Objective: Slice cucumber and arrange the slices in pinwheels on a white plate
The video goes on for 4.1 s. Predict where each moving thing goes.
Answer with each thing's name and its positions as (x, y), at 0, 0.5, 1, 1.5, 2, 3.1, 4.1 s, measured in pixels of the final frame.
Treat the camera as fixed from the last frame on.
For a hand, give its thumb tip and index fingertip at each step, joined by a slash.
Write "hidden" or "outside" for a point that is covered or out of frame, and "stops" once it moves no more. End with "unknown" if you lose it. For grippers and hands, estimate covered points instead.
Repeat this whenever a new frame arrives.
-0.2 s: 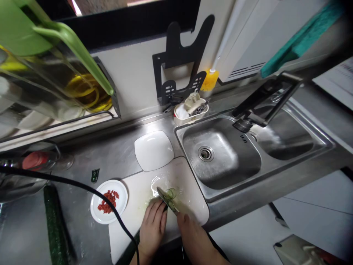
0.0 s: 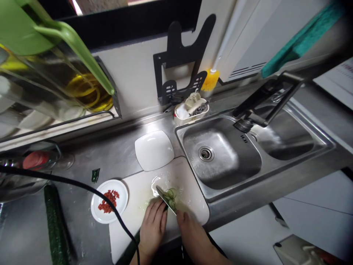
kitchen knife: (168, 202) (176, 199) (175, 198) (182, 208) (175, 207) (176, 214) (172, 207)
round cucumber slice: (170, 194) (172, 194) (177, 197) (173, 186) stops
left hand: (164, 213)/(167, 202) (164, 213)/(167, 201) (167, 217)/(169, 206) (177, 200)/(180, 193) (165, 212)/(167, 203) stops
right hand: (187, 221)/(178, 217) (195, 219)/(181, 199) (198, 216)/(184, 202) (203, 225)/(187, 214) (197, 230)/(184, 218) (204, 243)/(184, 224) (195, 230)/(181, 222)

